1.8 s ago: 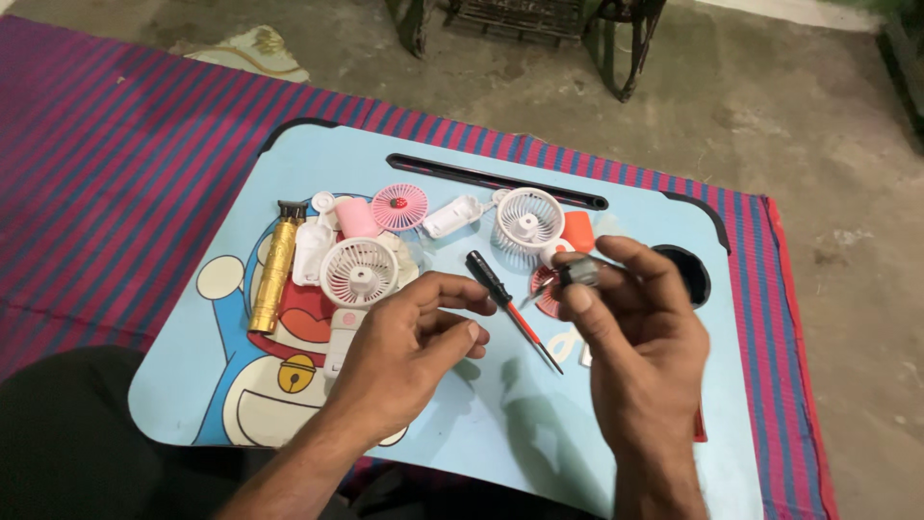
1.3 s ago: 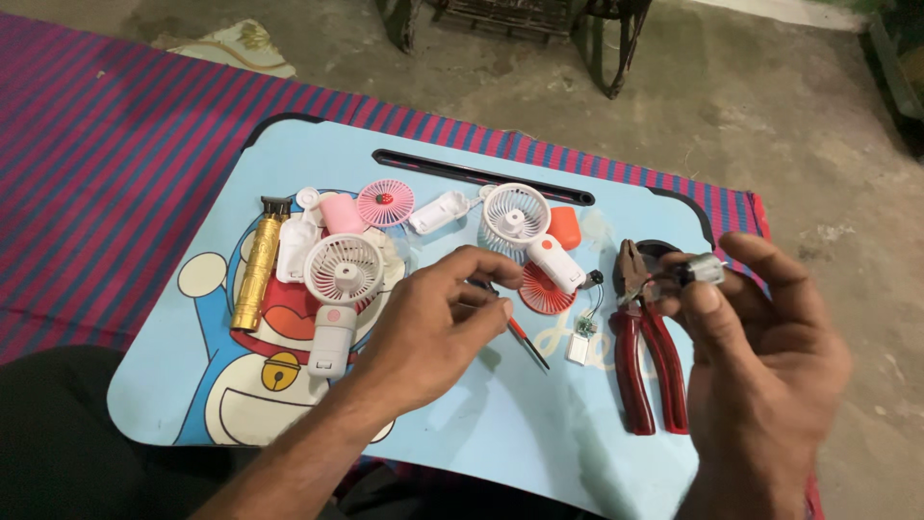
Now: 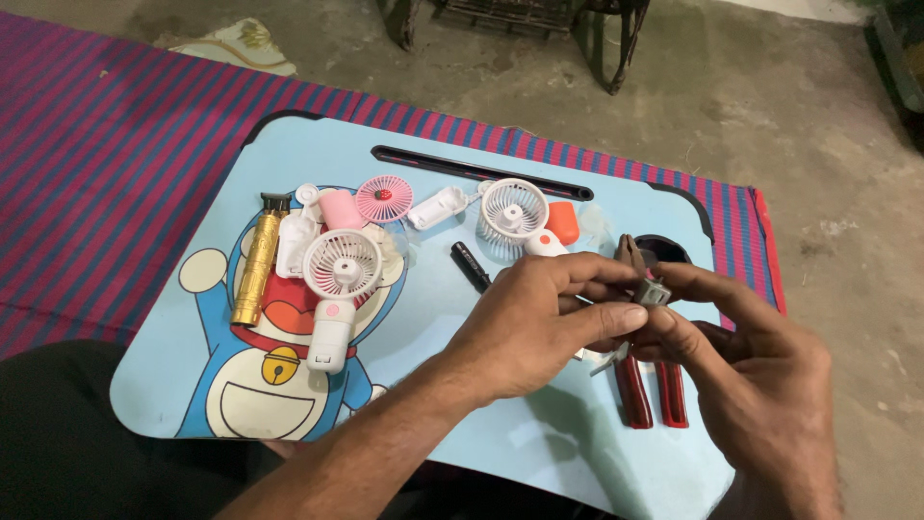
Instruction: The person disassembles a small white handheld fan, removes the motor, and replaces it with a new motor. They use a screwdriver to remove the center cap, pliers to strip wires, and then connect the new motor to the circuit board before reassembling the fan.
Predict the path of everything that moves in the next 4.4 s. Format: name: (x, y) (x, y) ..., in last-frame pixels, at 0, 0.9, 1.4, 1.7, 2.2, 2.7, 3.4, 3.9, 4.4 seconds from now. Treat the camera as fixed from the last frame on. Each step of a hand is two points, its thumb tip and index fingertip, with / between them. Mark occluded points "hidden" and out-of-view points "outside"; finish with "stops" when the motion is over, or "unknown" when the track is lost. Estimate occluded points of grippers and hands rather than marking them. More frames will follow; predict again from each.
small motor wired to circuit board and battery: (653, 293) (595, 274) (595, 275) (603, 274) (624, 271) (638, 273) (650, 277) (645, 277) (628, 274)
red-handled pliers: (645, 351) (636, 316) (664, 324) (665, 328) (651, 352) stops
left hand: (633, 318)/(632, 282) (582, 291)/(582, 269) (584, 290)/(584, 274) (594, 289)/(593, 272) (614, 286)/(608, 268) (627, 295)/(616, 276) (633, 292)/(635, 274) (626, 303)/(623, 280) (614, 291)/(607, 275)
right hand: (662, 319)/(667, 275) (610, 341)/(666, 292) (633, 340)/(681, 302) (627, 340)/(692, 304) (628, 305)/(633, 268) (639, 301)/(650, 273) (662, 295)/(656, 272) (655, 297)/(654, 278) (652, 292)/(653, 274)

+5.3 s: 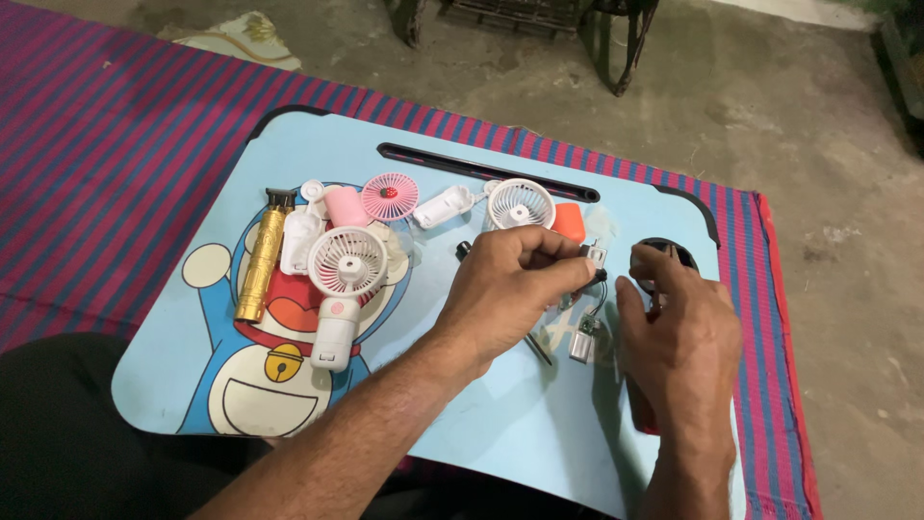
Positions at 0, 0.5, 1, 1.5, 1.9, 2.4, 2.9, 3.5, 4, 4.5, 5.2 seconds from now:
small motor wired to circuit board and battery: (595, 256) (593, 261) (594, 263) (594, 257) (596, 256) (601, 259) (602, 259) (607, 270) (602, 278) (610, 285) hidden
small motor wired to circuit board and battery: (599, 277) (600, 279) (603, 282) (621, 273) (656, 261) (710, 260) (750, 271) (751, 273) (741, 273) (726, 275) (732, 275)
left hand: (588, 269)/(585, 271) (586, 272)/(580, 263) (589, 276)/(585, 263) (591, 271)/(585, 258) (594, 268)/(588, 256) (596, 272)/(595, 257) (598, 277)/(596, 254) (593, 284)/(602, 260) (586, 293)/(600, 258) (589, 307)/(596, 283) (593, 308)/(600, 291)
right hand: (620, 288)/(640, 255) (592, 301)/(607, 256) (590, 293)/(606, 266) (615, 287)/(633, 263) (654, 268)/(666, 257) (722, 273)/(716, 255) (769, 278)/(747, 246) (771, 279)/(742, 255) (761, 278)/(734, 256) (744, 281)/(719, 258) (750, 278)/(725, 258)

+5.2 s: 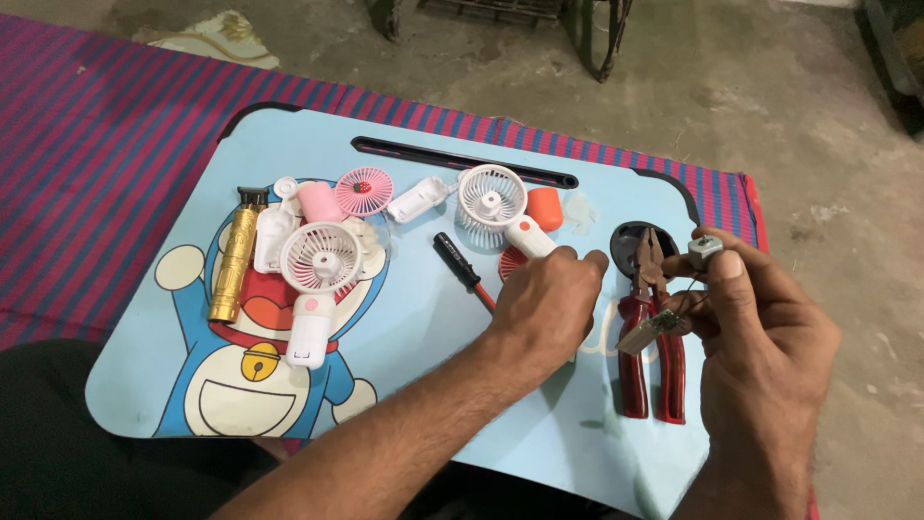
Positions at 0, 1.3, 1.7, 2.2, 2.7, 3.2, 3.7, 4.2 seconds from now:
small motor wired to circuit board and battery: (705, 251) (646, 248) (601, 245) (530, 249) (472, 248) (440, 233) (431, 237) (443, 235)
white handheld fan housing with pink button: (318, 280) (318, 280) (318, 280) (318, 280) (318, 280) (321, 234) (325, 239) (349, 234)
left hand: (579, 294)/(585, 276) (547, 246)/(546, 233) (508, 229)/(502, 222) (435, 228)/(427, 221) (377, 246)/(357, 204) (372, 268)/(329, 184) (373, 267)/(329, 193) (407, 259)/(379, 179)
right hand: (727, 254)/(703, 236) (661, 254)/(642, 237) (608, 252)/(597, 239) (540, 256)/(532, 238) (478, 254)/(472, 242) (447, 239)/(444, 228) (439, 243)/(437, 231) (452, 239)/(448, 229)

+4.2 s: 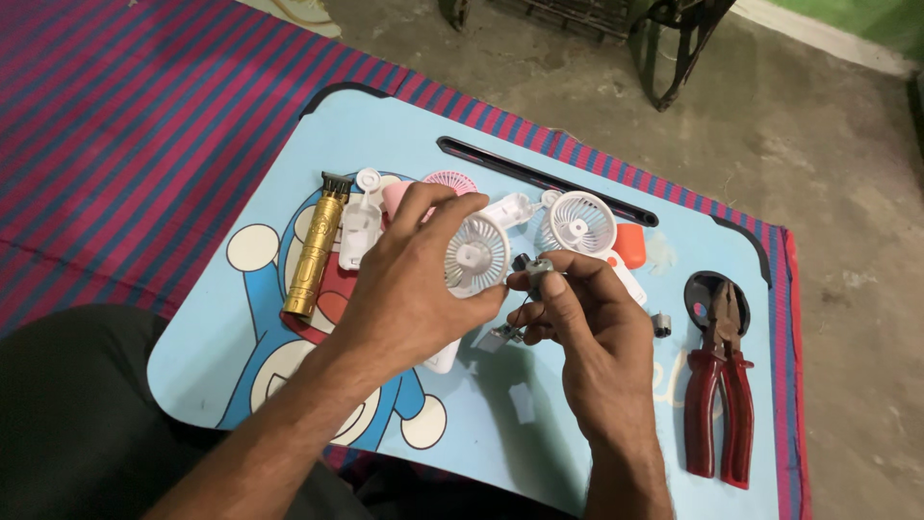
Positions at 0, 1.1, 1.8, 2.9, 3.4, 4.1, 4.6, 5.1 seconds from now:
small motor wired to circuit board and battery: (539, 272) (587, 273) (599, 276) (584, 289) stops
white handheld fan housing with pink button: (469, 267) (529, 279) (522, 268) (494, 285) (491, 275) (495, 277) stops
left hand: (496, 290)/(480, 202) (538, 285)/(512, 216) (506, 252)/(506, 207) (460, 233)/(508, 232) (443, 211)/(509, 201) (445, 210)/(514, 225) (459, 221)/(514, 235) (459, 222)/(520, 230)
right hand: (552, 280)/(541, 265) (604, 282)/(585, 268) (618, 286)/(600, 262) (606, 295)/(584, 274) (604, 297)/(578, 277) (599, 298)/(575, 278) stops

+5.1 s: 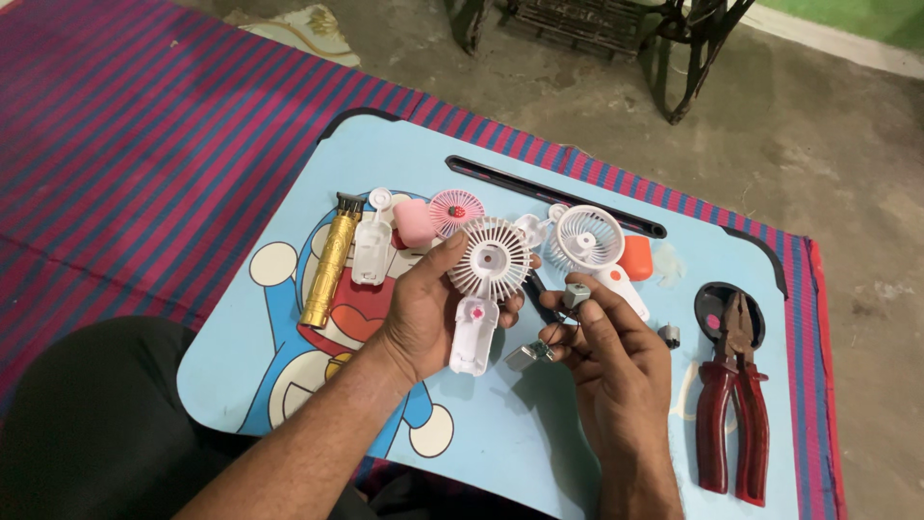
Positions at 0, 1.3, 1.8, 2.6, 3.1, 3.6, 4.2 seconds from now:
small motor wired to circuit board and battery: (576, 296) (569, 295) (565, 297) (562, 299) (563, 297) (560, 300) (552, 301)
white handheld fan housing with pink button: (485, 280) (495, 279) (503, 282) (513, 286) stops
left hand: (458, 232)/(518, 239) (466, 233)/(516, 244) (473, 239)/(531, 243) (486, 243)/(534, 248) (488, 246)/(541, 253) stops
right hand: (593, 309)/(573, 279) (584, 310)/(570, 285) (579, 311)/(565, 287) (573, 316)/(580, 291) (584, 316)/(581, 288) (591, 313)/(579, 292) (576, 319)/(573, 293)

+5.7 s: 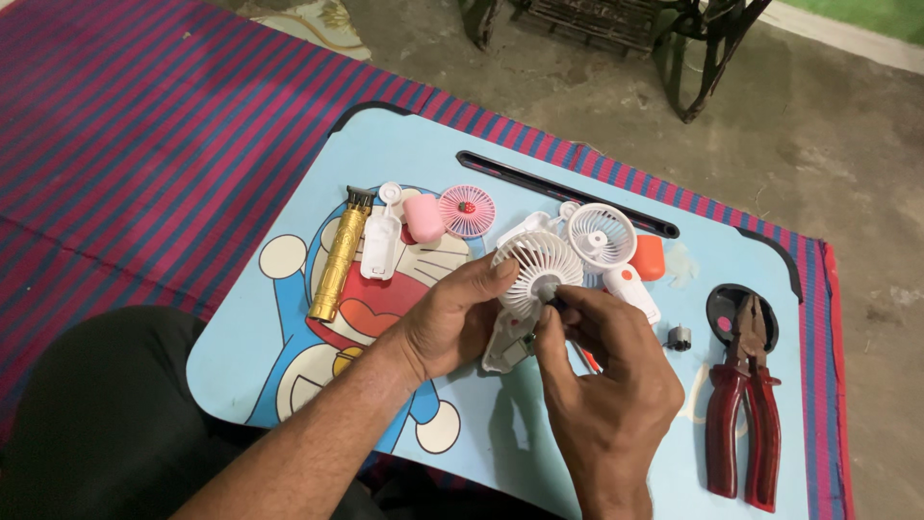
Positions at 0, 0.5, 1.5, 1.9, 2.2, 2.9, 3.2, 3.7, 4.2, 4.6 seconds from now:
left hand: (508, 260)/(559, 260) (511, 267)/(559, 260) (512, 270)/(556, 249) (513, 270)/(555, 248) (511, 268)/(556, 248) (511, 272)/(552, 253) (511, 271)/(553, 255) (512, 272)/(553, 257) (511, 270)/(546, 246) (513, 271)/(542, 259)

